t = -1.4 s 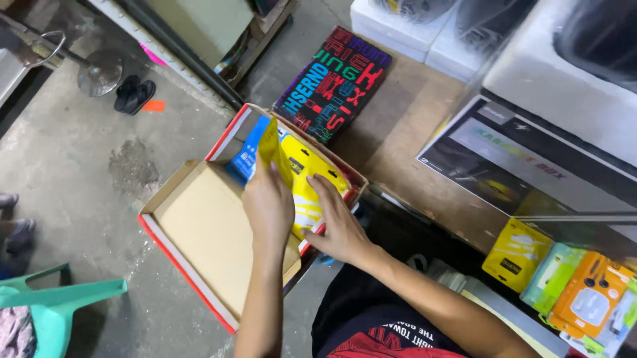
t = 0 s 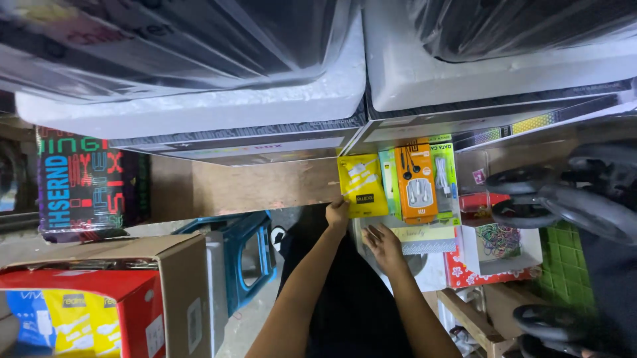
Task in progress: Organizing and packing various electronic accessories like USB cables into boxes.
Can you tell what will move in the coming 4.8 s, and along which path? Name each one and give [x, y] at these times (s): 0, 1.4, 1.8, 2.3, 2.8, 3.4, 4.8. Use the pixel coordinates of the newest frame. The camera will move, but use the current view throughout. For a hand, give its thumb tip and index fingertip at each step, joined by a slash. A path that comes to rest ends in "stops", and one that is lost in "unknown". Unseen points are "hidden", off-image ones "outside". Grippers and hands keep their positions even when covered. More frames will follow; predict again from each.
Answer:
yellow Realme cable packet: [362, 185] [368, 200] [368, 200] [368, 200] [368, 200] hidden hidden
yellow Realme cable packet: [107, 326] [166, 319] outside outside [317, 223] [369, 185] [376, 194]
left hand: [350, 196]/[350, 194] [143, 346]/[120, 340] [140, 356]/outside outside [306, 245]/[303, 227] [368, 194]/[364, 186] [138, 318]/[129, 309]
right hand: [382, 225]/[377, 224] outside outside outside [329, 235]/[334, 220] [370, 216]/[380, 188] [240, 265]/[230, 261]

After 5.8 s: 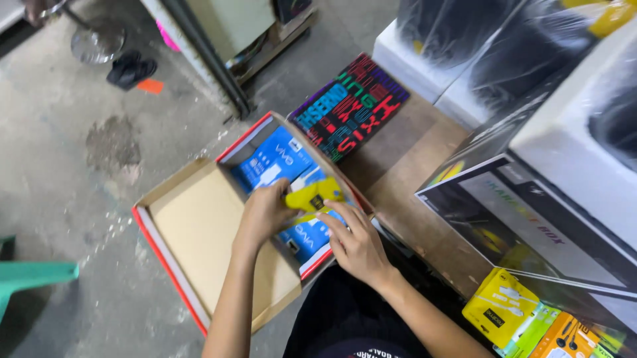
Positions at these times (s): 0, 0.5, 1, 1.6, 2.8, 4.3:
yellow Realme cable packet: [314, 196] [432, 228] [498, 291] [525, 291] [528, 276] [528, 276]
blue Vivo cable packet: [273, 161] [273, 161] [273, 161] [273, 161] [264, 152] [433, 254]
left hand: [303, 212]/[288, 198] [431, 230]/[456, 200] [484, 292]/[484, 280] [492, 287]/[494, 276] [298, 161]/[289, 140] [415, 268]/[434, 265]
right hand: [332, 231]/[322, 213] [435, 240]/[440, 227] [501, 311]/[499, 310] [490, 316]/[525, 301] [386, 226]/[381, 216] [465, 216]/[417, 207]

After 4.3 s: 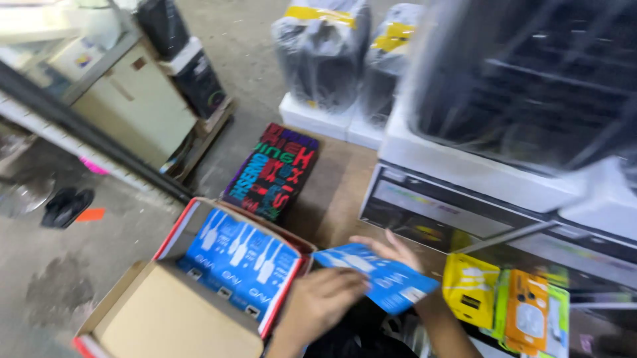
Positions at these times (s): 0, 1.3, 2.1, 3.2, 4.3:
blue Vivo cable packet: [378, 275] [487, 272] [493, 279] [486, 283] [489, 275]
left hand: [353, 297]/[364, 287] [477, 280]/[470, 263] [479, 294]/[471, 263] [481, 289]/[470, 277] [480, 279]/[471, 261]
right hand: [387, 231]/[351, 240] [484, 309]/[501, 282] [480, 311]/[502, 287] [479, 302]/[509, 287] [484, 304]/[511, 286]

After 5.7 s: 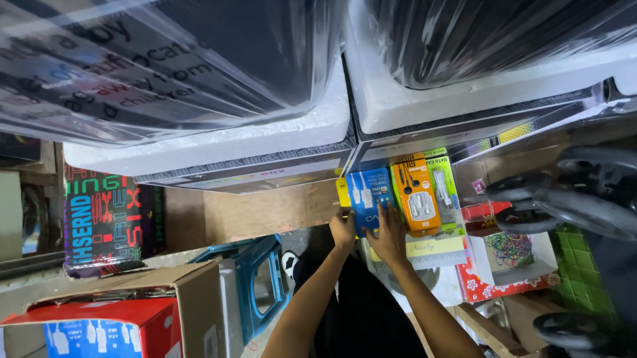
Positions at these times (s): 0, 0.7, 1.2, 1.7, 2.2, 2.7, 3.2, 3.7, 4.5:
left hand: [353, 210]/[351, 209] [366, 203]/[361, 194] [369, 205]/[350, 191] [366, 204]/[351, 194] [363, 207]/[358, 200] [365, 203]/[356, 192] [363, 205]/[347, 195] [362, 207]/[362, 204] [357, 206]/[341, 195]
right hand: [363, 228]/[381, 201] [359, 230]/[385, 199] [360, 228]/[384, 198] [381, 219]/[390, 198] [396, 214]/[403, 193] [376, 228]/[385, 203] [371, 230]/[384, 202] [363, 226]/[387, 198] [363, 226]/[384, 199]

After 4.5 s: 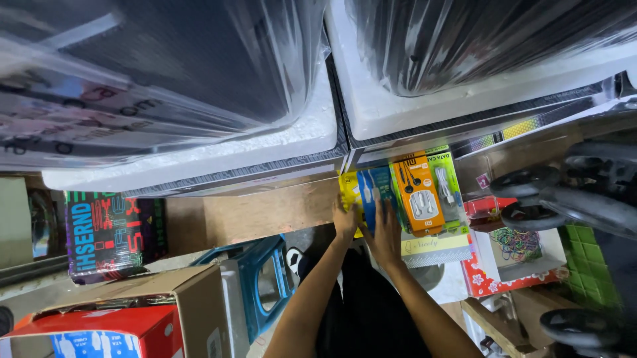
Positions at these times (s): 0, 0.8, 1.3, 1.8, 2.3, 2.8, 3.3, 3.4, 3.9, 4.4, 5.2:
blue Vivo cable packet: [376, 195] [383, 210] stops
blue Vivo cable packet: [115, 346] [115, 346] outside outside [203, 290] [354, 222] [365, 201] [363, 201] [362, 205] [375, 215] [375, 215]
blue Vivo cable packet: [93, 345] [93, 345] [93, 345] [93, 345] [93, 345] [93, 345] [93, 345] [93, 345] [93, 345] [93, 345] outside
left hand: [355, 202]/[339, 191] outside outside outside [174, 312]/[173, 302] [347, 232]/[345, 222] [363, 208]/[356, 200] [363, 207]/[358, 202] [347, 230]/[343, 216] [171, 319]/[171, 308] outside
right hand: [360, 224]/[381, 196] [204, 307]/[190, 305] outside outside [214, 285]/[214, 249] [364, 239]/[370, 220] [367, 230]/[376, 213] [362, 232]/[374, 212] [361, 236]/[373, 210] [279, 268]/[270, 252] outside

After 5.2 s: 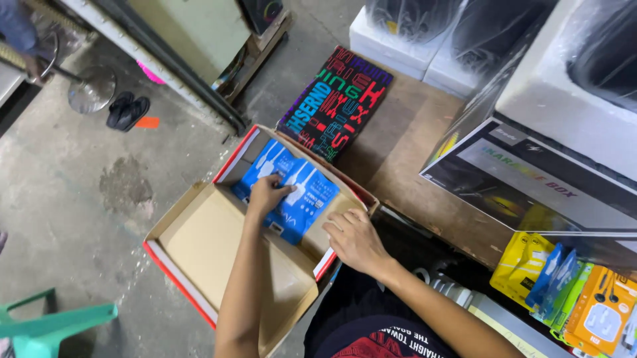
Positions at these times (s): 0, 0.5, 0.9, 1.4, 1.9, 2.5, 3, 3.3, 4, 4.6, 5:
blue Vivo cable packet: [302, 202] [327, 178] [518, 246] [560, 277] [553, 260] [561, 273] [538, 280] [538, 280] [538, 280] [538, 280] hidden
blue Vivo cable packet: [263, 169] [263, 169] [263, 169] [263, 169] [263, 169] [263, 169] [269, 174] [269, 174] [279, 188] [375, 193] [561, 284]
left hand: [293, 190]/[278, 185] [312, 182]/[300, 194] [524, 256]/[521, 239] [569, 284]/[574, 265] [562, 285]/[569, 261] [483, 248]/[497, 243] [268, 167]/[259, 156] [281, 186]/[251, 152] [284, 182]/[274, 175] [362, 186]/[358, 170] [565, 296]/[573, 282]
right hand: [330, 238]/[325, 227] [377, 221]/[396, 186] [542, 272]/[558, 258] [557, 308]/[567, 302] [537, 296]/[550, 291] [541, 282]/[556, 276] [365, 223]/[359, 213] [311, 233]/[303, 224] [310, 230]/[307, 219] [421, 221]/[422, 200] [559, 308]/[577, 297]

